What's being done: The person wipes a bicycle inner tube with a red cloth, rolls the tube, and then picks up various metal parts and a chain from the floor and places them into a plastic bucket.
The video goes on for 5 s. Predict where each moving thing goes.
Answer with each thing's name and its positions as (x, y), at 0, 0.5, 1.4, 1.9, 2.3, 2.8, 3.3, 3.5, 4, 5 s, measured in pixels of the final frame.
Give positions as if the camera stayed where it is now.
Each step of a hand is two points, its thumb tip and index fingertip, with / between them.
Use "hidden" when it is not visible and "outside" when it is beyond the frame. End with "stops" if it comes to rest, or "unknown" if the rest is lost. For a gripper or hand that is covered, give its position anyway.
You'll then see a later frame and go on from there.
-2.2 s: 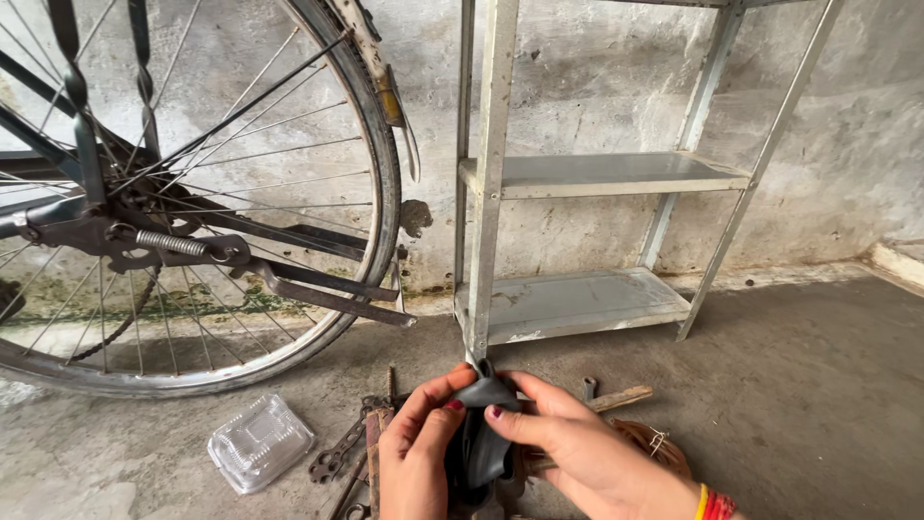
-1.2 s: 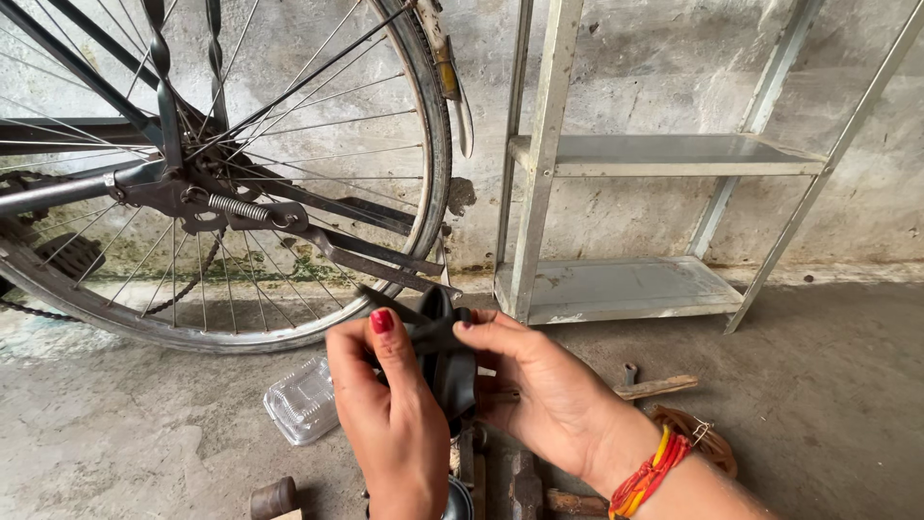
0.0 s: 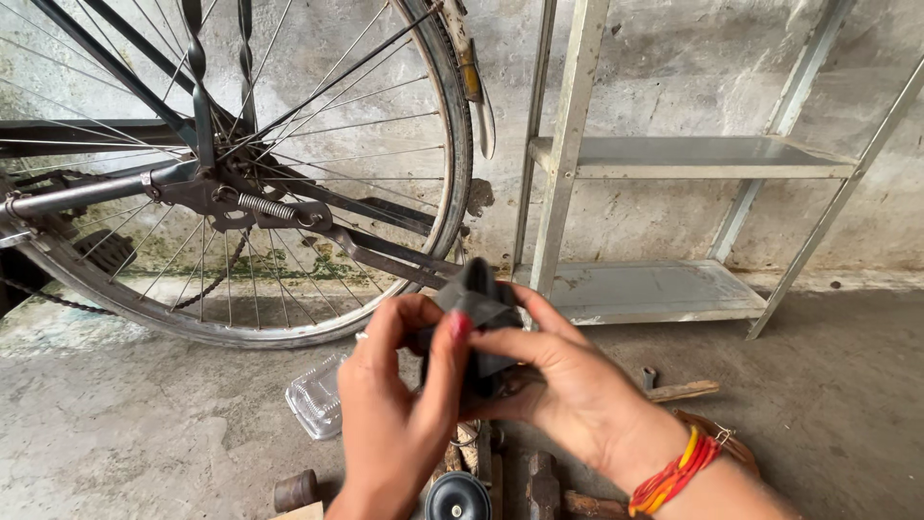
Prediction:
rolled black inner tube: (474, 332) (465, 347) (467, 394) (467, 397) (464, 402) (443, 420) (445, 438) (441, 419) (458, 396) (461, 402)
left hand: (456, 318)/(441, 317) (467, 409)/(453, 385) (448, 393)/(450, 376) (443, 388)/(430, 384) (419, 369)/(415, 373) (362, 334)/(364, 332) (383, 355)/(382, 357) (375, 337)/(372, 337) (384, 350)/(381, 350) (404, 344)/(399, 339)
right hand: (485, 328)/(481, 288) (488, 353)/(472, 291) (474, 397)/(468, 328) (491, 364)/(450, 359) (487, 382)/(448, 359) (500, 359)/(445, 350) (445, 380)/(431, 356) (414, 405)/(412, 364) (460, 404)/(441, 358) (435, 467)/(446, 342)

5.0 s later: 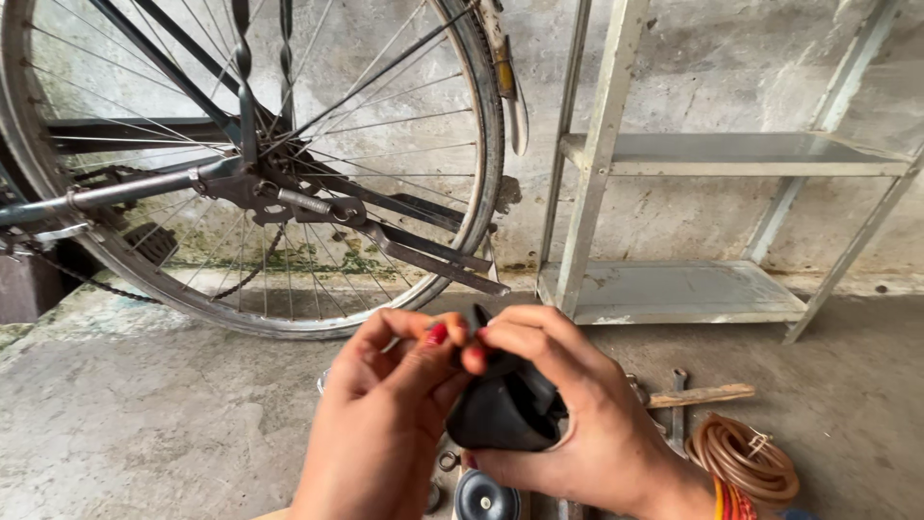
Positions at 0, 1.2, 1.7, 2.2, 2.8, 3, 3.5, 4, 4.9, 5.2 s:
rolled black inner tube: (502, 393) (506, 446) (521, 425) (513, 429) (535, 388) (539, 386) (500, 375) (506, 374) (513, 376) (522, 400)
left hand: (446, 335)/(441, 331) (384, 329)/(379, 331) (426, 362)/(422, 359) (436, 340)/(442, 352) (391, 312)/(389, 311) (401, 306)/(400, 316) (434, 336)/(435, 338) (468, 357)/(475, 335) (472, 339)/(467, 321) (474, 380)/(481, 311)
right hand: (476, 456)/(488, 334) outside/(491, 418) (509, 490)/(511, 407) (504, 495)/(475, 399) (536, 443)/(521, 373) (530, 428)/(519, 366) (490, 432)/(487, 351) (484, 429)/(495, 314) (499, 436)/(496, 325) (494, 465)/(493, 346)

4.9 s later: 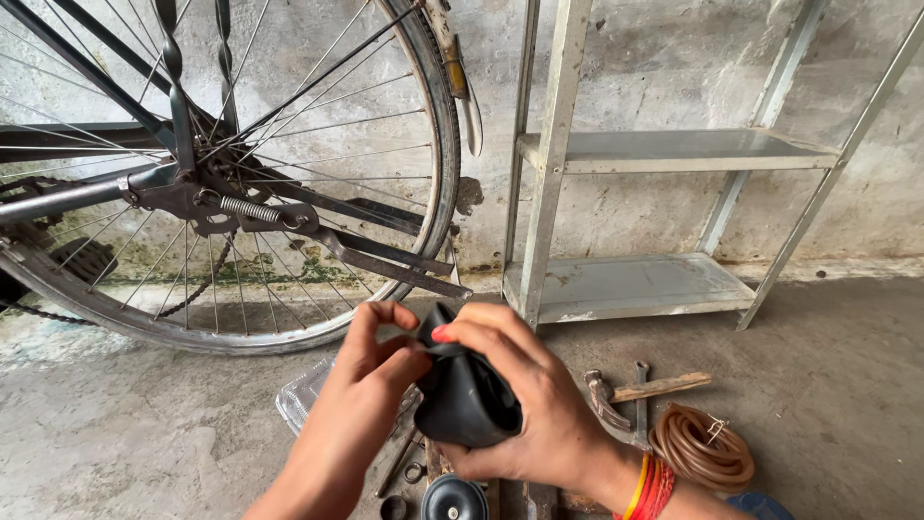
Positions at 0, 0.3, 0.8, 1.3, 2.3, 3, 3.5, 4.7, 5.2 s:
rolled black inner tube: (462, 386) (471, 410) (462, 395) (518, 409) (723, 393) (748, 437) hidden (768, 463) (768, 463)
left hand: (421, 349)/(416, 331) (421, 392)/(426, 321) (396, 359)/(419, 365) (478, 383)/(478, 377) (695, 397)/(718, 401) (740, 446)/(720, 437) (719, 449)/(711, 441) outside outside
right hand: (448, 450)/(441, 334) (445, 480)/(437, 356) (438, 480)/(459, 348) (511, 478)/(506, 364) (722, 434)/(724, 363) (743, 476)/(758, 408) (708, 418)/(717, 391) outside outside

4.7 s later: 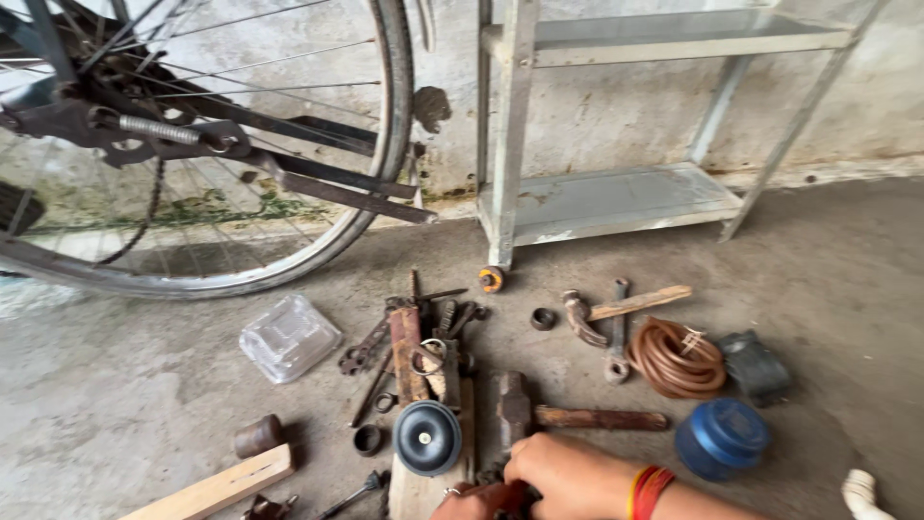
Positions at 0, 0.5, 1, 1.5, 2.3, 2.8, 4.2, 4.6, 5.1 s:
translucent plastic bucket: hidden hidden hidden hidden outside outside outside outside (898, 511)
handful of metal parts: hidden hidden hidden hidden (519, 452) (537, 485) outside outside hidden
left hand: (511, 510)/(518, 487) (525, 519)/(523, 509) outside/(524, 484) (539, 505)/(521, 476) (514, 507)/(517, 471) (532, 496)/(528, 465) outside outside (861, 488)/(886, 445)
right hand: (533, 506)/(519, 490) (534, 510)/(528, 496) (549, 503)/(520, 471) (533, 472)/(523, 460) (541, 482)/(545, 478) (567, 506)/(563, 496) outside outside outside

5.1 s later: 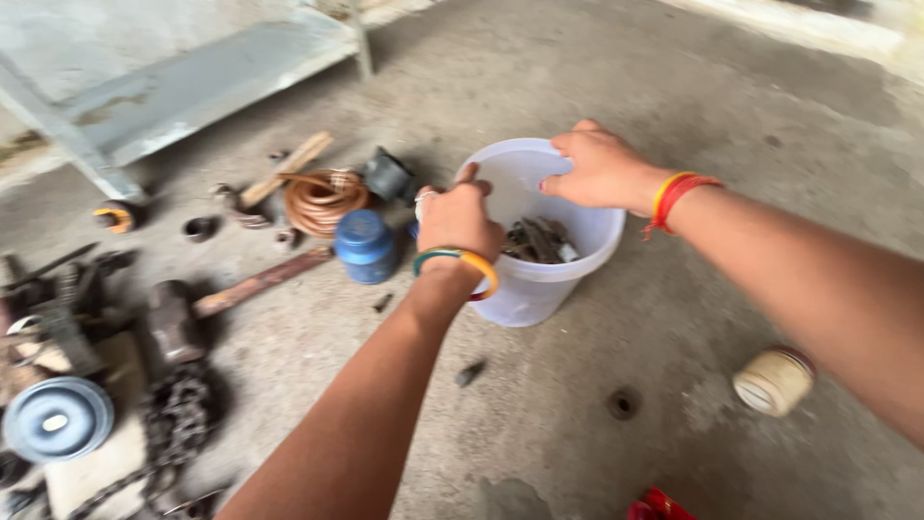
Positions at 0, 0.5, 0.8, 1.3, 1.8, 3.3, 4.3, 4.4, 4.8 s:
translucent plastic bucket: (537, 234) (436, 255) (424, 264) stops
small dark bolt: (383, 302) (383, 302) (373, 318) (362, 339) (267, 249) hidden hidden hidden hidden
short tapered metal piece: (471, 373) (471, 373) (471, 373) (471, 373) (471, 373) (456, 396) (451, 168) (449, 144) hidden
left hand: (483, 230)/(490, 189) (330, 235)/(335, 203) (306, 347)/(309, 322) (361, 366)/(353, 339) (285, 260)/(278, 244) (440, 406)/(435, 372) (443, 160)/(439, 160) (438, 145)/(431, 139) (472, 230)/(483, 190)
right hand: (544, 186)/(555, 145) (373, 199)/(359, 176) (360, 321)/(347, 323) (370, 324)/(380, 316) (277, 236)/(267, 233) (490, 400)/(452, 341) (482, 196)/(494, 200) unknown

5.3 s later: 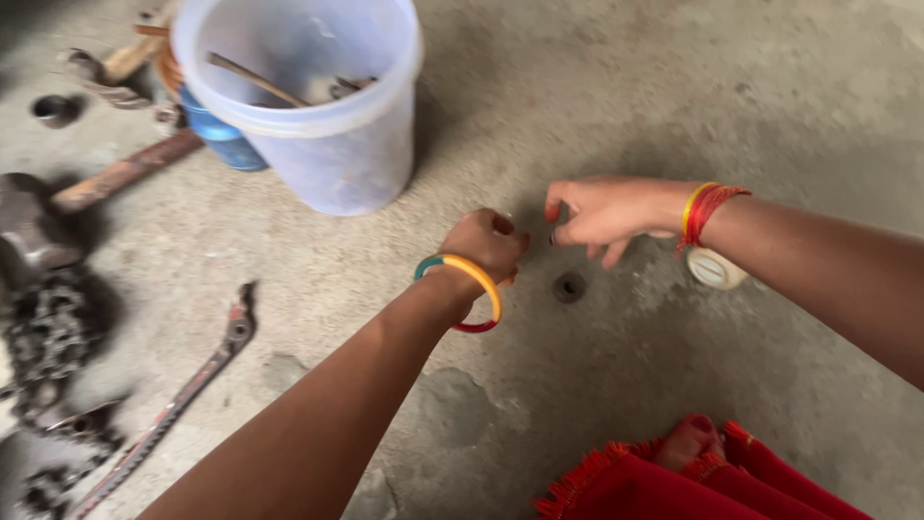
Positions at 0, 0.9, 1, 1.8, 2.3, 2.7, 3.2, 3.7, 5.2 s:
round metal washer piece: (569, 287) (432, 269) (392, 269) outside hidden hidden hidden hidden hidden
left hand: (521, 237)/(508, 232) (420, 239)/(432, 243) (390, 233)/(401, 235) outside outside/(195, 24) (80, 240)/(80, 256) (149, 393)/(169, 391) (85, 371)/(121, 368) (89, 405)/(88, 395)
right hand: (549, 239)/(552, 217) (450, 246)/(428, 252) (419, 238)/(398, 247) outside (152, 43)/(171, 31) (64, 283)/(47, 259) (167, 395)/(163, 368) (124, 366)/(100, 368) (21, 383)/outside

